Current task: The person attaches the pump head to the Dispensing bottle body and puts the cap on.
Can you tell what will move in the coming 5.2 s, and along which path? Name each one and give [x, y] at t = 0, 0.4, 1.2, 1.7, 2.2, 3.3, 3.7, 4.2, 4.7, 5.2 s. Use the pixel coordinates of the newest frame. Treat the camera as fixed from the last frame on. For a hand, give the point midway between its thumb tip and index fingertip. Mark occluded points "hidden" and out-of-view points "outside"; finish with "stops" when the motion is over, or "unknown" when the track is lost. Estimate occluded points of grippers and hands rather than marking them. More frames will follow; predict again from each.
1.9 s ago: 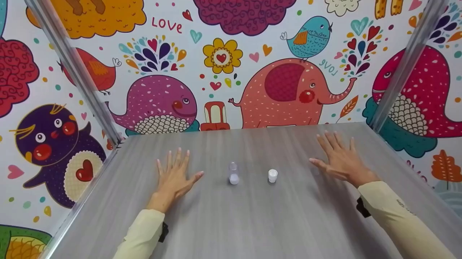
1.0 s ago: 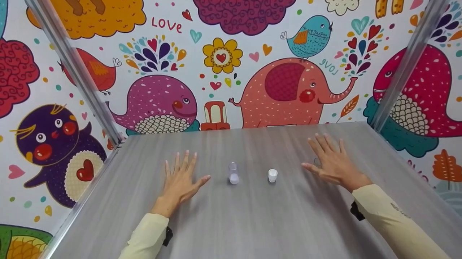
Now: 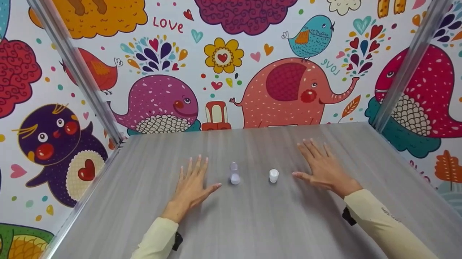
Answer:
left hand: [214, 175] [219, 176] [226, 178] [230, 178] [232, 176] [235, 172] stops
right hand: [295, 163] [291, 167] [283, 173] [279, 176] [275, 176] [272, 177] stops

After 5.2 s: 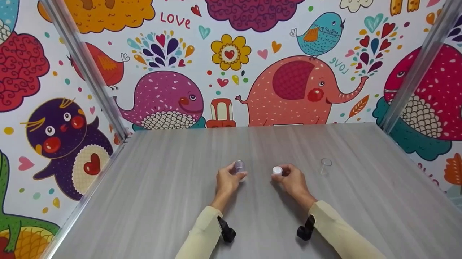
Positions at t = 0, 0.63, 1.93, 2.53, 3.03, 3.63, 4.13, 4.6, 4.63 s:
white pump head: [277, 171] [275, 168] [269, 160] [266, 158] [262, 158] [258, 157] [254, 157] [250, 157] [250, 157]
right hand: [276, 177] [274, 172] [267, 164] [263, 162] [259, 162] [256, 162] [251, 162] stops

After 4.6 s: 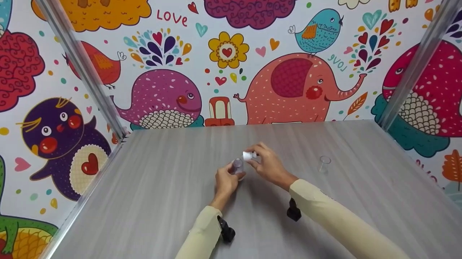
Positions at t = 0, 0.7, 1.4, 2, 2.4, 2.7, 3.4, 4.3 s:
white pump head: [248, 155] [245, 155] [244, 156] [240, 154] stops
right hand: [246, 161] [243, 160] [241, 161] [238, 158] stops

